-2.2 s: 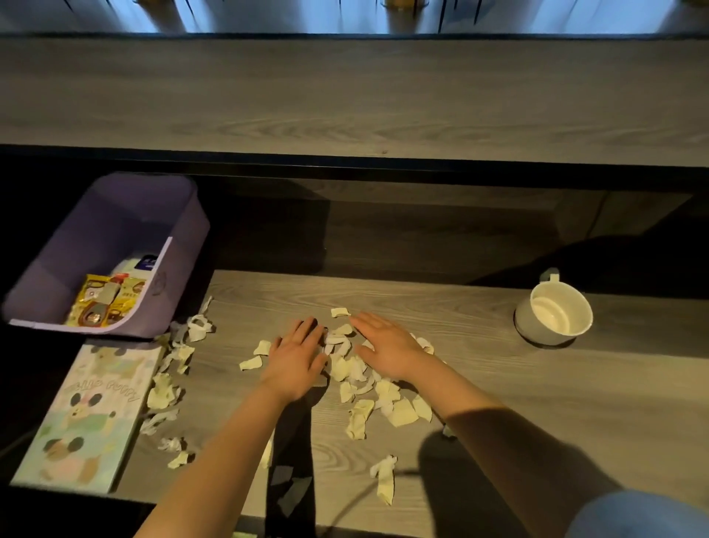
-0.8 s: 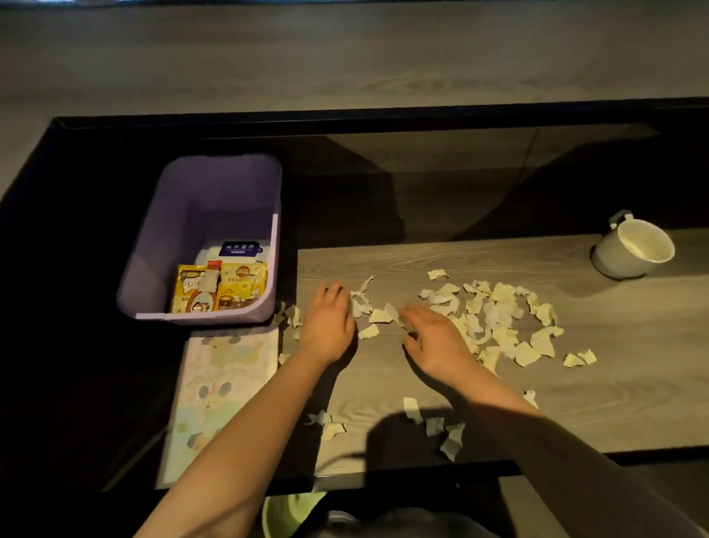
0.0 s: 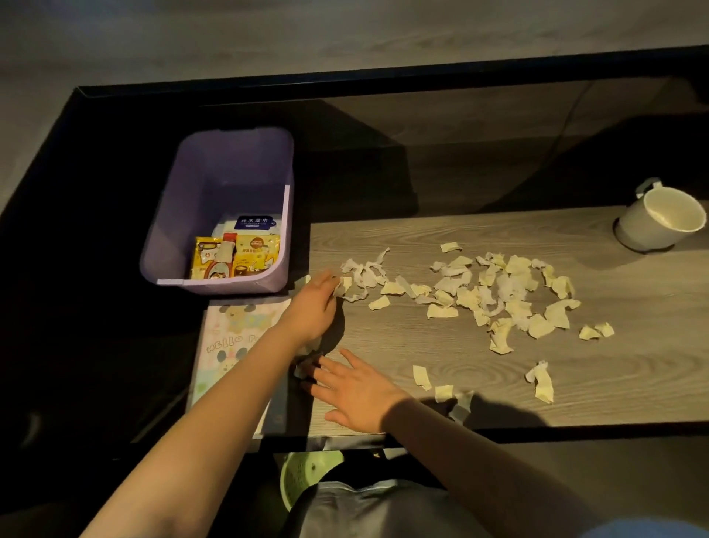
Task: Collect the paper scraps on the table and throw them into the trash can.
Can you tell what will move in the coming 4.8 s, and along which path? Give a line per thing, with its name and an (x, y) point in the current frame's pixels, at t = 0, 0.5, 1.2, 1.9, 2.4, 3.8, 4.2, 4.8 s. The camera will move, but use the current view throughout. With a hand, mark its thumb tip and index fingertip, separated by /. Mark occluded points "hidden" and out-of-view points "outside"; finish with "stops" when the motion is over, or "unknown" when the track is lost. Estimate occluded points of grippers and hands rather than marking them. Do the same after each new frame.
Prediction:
left hand: (332, 299)/(338, 274) (356, 312)/(347, 282) (369, 331)/(342, 298) (352, 324)/(323, 297) (358, 323)/(328, 300) (487, 331)/(468, 300) (490, 345)/(459, 320) (539, 356)/(479, 316)
right hand: (327, 409)/(309, 379) (405, 365)/(401, 339) (430, 356)/(431, 346) (442, 335)/(444, 304) (445, 328)/(451, 294) (586, 321)/(621, 297) (553, 316)/(563, 280) (545, 339)/(540, 312)

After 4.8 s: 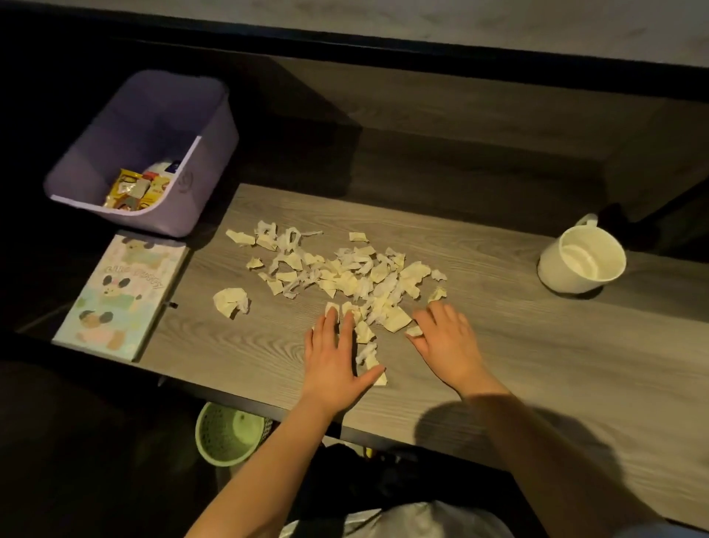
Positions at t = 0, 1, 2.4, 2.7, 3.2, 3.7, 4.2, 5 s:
handful of paper scraps: (338, 322) (317, 334) (171, 478) (198, 452) (214, 443) (214, 443) (214, 443) hidden
handful of paper scraps: (421, 326) (405, 321) (176, 440) (203, 435) (210, 447) (210, 447) (210, 447) hidden
left hand: (383, 363)/(347, 308) (319, 331)/(316, 347) (173, 471)/(176, 479) (197, 448)/(198, 455) (224, 437)/(201, 429) (211, 453)/(188, 444) (154, 482)/(123, 471) (182, 391)/(154, 361)
right hand: (416, 351)/(418, 323) (391, 307)/(394, 311) (200, 424)/(204, 424) (221, 421)/(224, 415) (231, 429)/(220, 406) (222, 432)/(207, 409) (181, 451)/(166, 421) (219, 376)/(209, 345)

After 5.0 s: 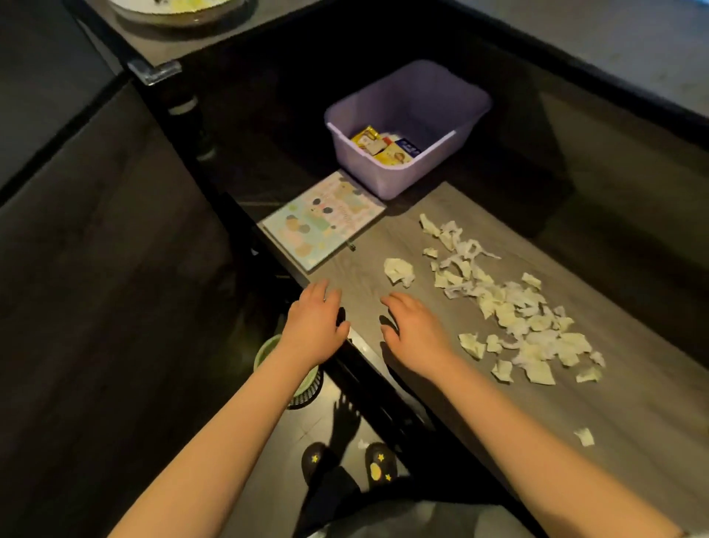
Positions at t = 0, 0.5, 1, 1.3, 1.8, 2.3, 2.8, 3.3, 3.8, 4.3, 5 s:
handful of paper scraps: (399, 271) (400, 273) (444, 292) (464, 311) (455, 318) (462, 319) (462, 303) (467, 314) (458, 322) (432, 325) (252, 349)
handful of paper scraps: hidden hidden (598, 342) (590, 340) (584, 347) (609, 335) (612, 336) (620, 356) (528, 391) (519, 379) (313, 334)
left hand: (349, 318)/(337, 283) (408, 293)/(392, 259) (471, 319)/(448, 276) (516, 364)/(473, 302) (483, 340)/(463, 321) (469, 322)/(459, 328) (476, 307)/(474, 306) (477, 317)/(467, 318) (465, 327)/(458, 333) (436, 328)/(436, 342) (246, 347)/(254, 360)
right hand: (382, 324)/(380, 296) (518, 354)/(522, 335) (559, 347)/(599, 337) (540, 344)/(569, 327) (553, 343)/(556, 338) (579, 340)/(577, 332) (580, 320)/(576, 348) (564, 346)/(569, 348) (486, 390)/(494, 373) (491, 369)/(494, 375) (306, 322)/(317, 344)

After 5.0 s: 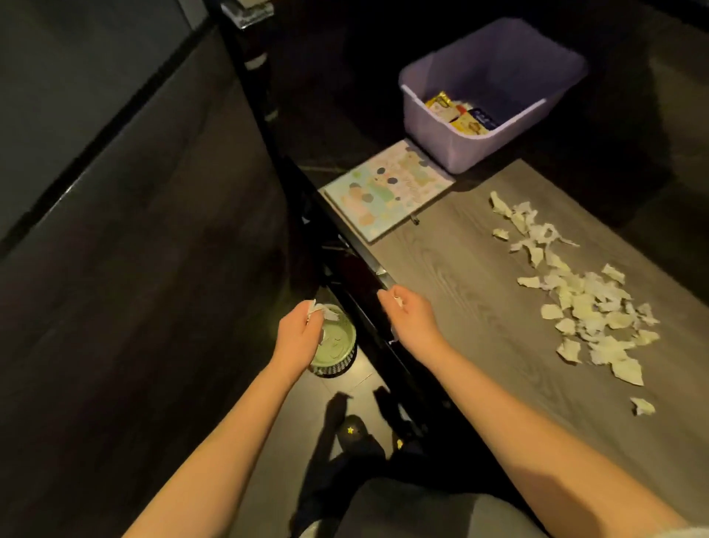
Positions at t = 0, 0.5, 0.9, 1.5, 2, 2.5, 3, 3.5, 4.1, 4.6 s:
handful of paper scraps: (320, 312) (285, 344) (299, 347) (326, 332) (328, 340) (328, 340) (328, 340) (328, 340) (328, 340) hidden
handful of paper scraps: (397, 304) (337, 299) (339, 320) (328, 330) (327, 336) (327, 336) (327, 336) hidden hidden hidden
left hand: (316, 309)/(323, 322) (286, 330)/(288, 343) (298, 337)/(301, 344) (324, 333)/(310, 320) (320, 340)/(305, 321) (311, 336)/(302, 331) (297, 318)/(283, 306) (331, 291)/(313, 268) (538, 318)/(532, 285) (591, 365)/(561, 278)
right hand: (378, 292)/(388, 316) (331, 298)/(336, 312) (338, 322)/(341, 328) (331, 337)/(329, 318) (330, 337)/(327, 315) (330, 330)/(329, 315) (322, 316)/(322, 294) (369, 298)/(367, 272) (595, 362)/(601, 339) (614, 378)/(659, 367)

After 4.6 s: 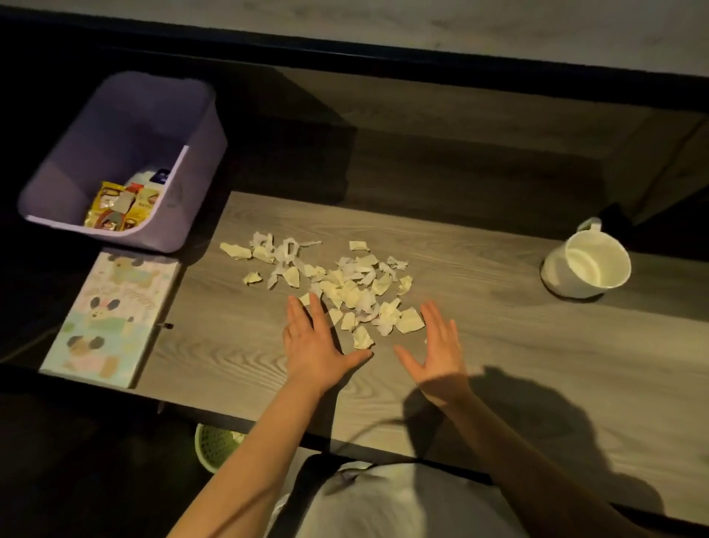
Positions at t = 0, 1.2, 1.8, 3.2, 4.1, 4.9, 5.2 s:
handful of paper scraps: (338, 314) (335, 310) (348, 303) (88, 483) (166, 501) (199, 486) (199, 482)
handful of paper scraps: (401, 318) (400, 294) (422, 296) (218, 383) (240, 417) (224, 426) (244, 425)
left hand: (372, 347)/(308, 291) (342, 320)/(328, 308) (354, 335)/(352, 328) (110, 437)/(117, 475) (174, 483)/(177, 504) (206, 471)/(208, 481) (204, 468)/(206, 476)
right hand: (393, 343)/(420, 302) (386, 282)/(395, 301) (413, 279)/(430, 276) (157, 381)/(171, 405) (212, 442)/(221, 438) (208, 442)/(206, 435) (220, 447)/(202, 434)

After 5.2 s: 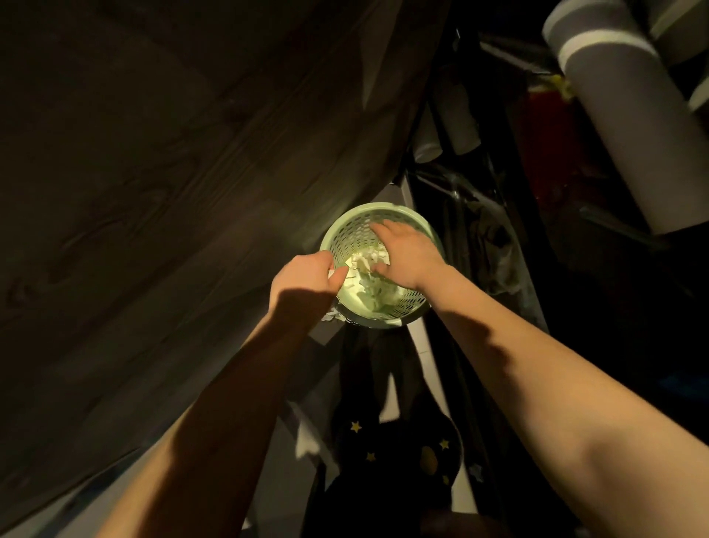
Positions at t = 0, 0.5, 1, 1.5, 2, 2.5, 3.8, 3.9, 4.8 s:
handful of paper scraps: (331, 273) (384, 274) (397, 278) (397, 278) (397, 278) hidden hidden hidden hidden
left hand: (344, 263)/(329, 272) (395, 259)/(379, 230) (380, 268)/(361, 228) (421, 279)/(374, 188) unknown
right hand: (370, 265)/(371, 221) (415, 257)/(422, 217) (419, 277)/(426, 233) (499, 303)/(507, 200) unknown

